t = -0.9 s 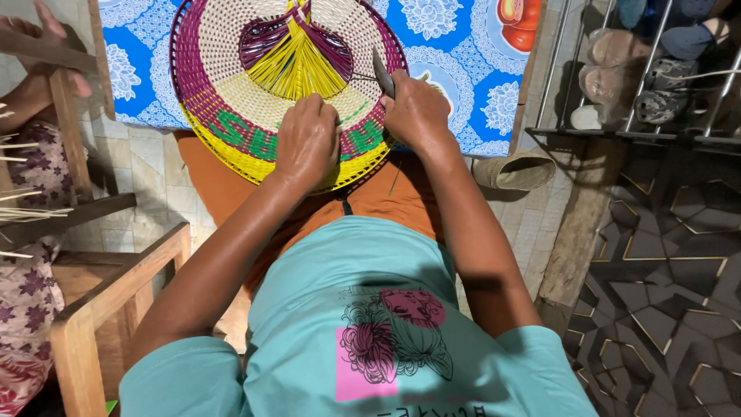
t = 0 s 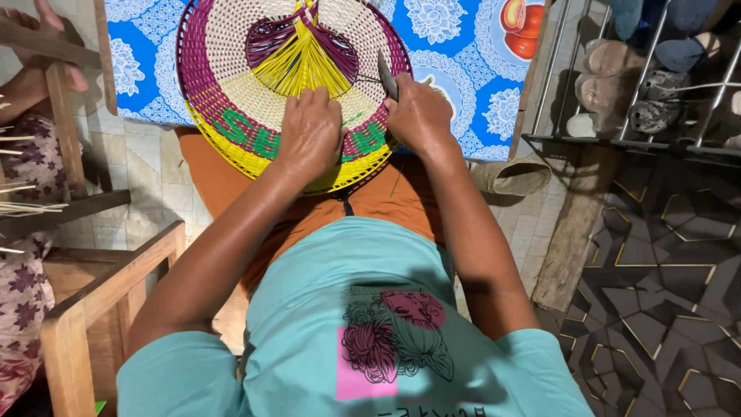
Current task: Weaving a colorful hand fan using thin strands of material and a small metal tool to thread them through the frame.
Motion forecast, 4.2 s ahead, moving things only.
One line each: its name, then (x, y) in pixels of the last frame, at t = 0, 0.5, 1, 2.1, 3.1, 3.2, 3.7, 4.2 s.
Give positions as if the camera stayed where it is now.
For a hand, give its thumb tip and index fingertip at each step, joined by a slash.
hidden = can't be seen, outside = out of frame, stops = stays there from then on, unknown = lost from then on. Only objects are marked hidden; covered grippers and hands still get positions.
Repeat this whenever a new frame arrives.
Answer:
colorful woven hand fan: (295, 75) (295, 77) (295, 79) (292, 82) (309, 86) stops
small metal knife: (389, 81) (391, 82) (391, 82) (389, 158) (391, 130) stops
left hand: (333, 125)/(329, 119) (317, 134)/(324, 125) (307, 117)/(308, 121) (202, 115)/(175, 106) (341, 136)/(350, 128) (346, 134)/(357, 123) (344, 130)/(353, 124) (257, 98)/(260, 86)
right hand: (385, 102)/(399, 92) (386, 103)/(398, 92) (386, 101)/(397, 93) (373, 158)/(357, 147) (404, 132)/(383, 121) (404, 131)/(383, 121) (404, 132)/(385, 124) (411, 138)/(380, 116)

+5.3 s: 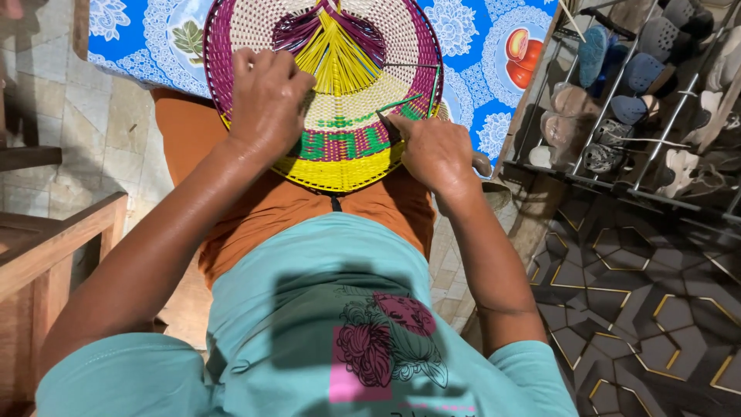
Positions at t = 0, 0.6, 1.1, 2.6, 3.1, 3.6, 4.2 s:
colorful woven hand fan: (324, 73) (326, 74) (323, 75) (344, 76) (366, 62) (366, 62) (330, 78)
small metal knife: (399, 132) (399, 133) (455, 168) (458, 123) (505, 148) (479, 130) (458, 79)
short green strand: (399, 103) (399, 103) hidden outside hidden hidden hidden
left hand: (310, 87)/(309, 81) (353, 73)/(362, 74) (394, 103)/(395, 97) outside outside (338, 40)/(347, 36) (321, 137)/(323, 133)
right hand: (422, 143)/(388, 115) (416, 140)/(388, 117) (404, 146)/(402, 152) (450, 126)/(454, 100) (498, 154)/(502, 138) (462, 138)/(469, 135) (440, 82)/(449, 93)

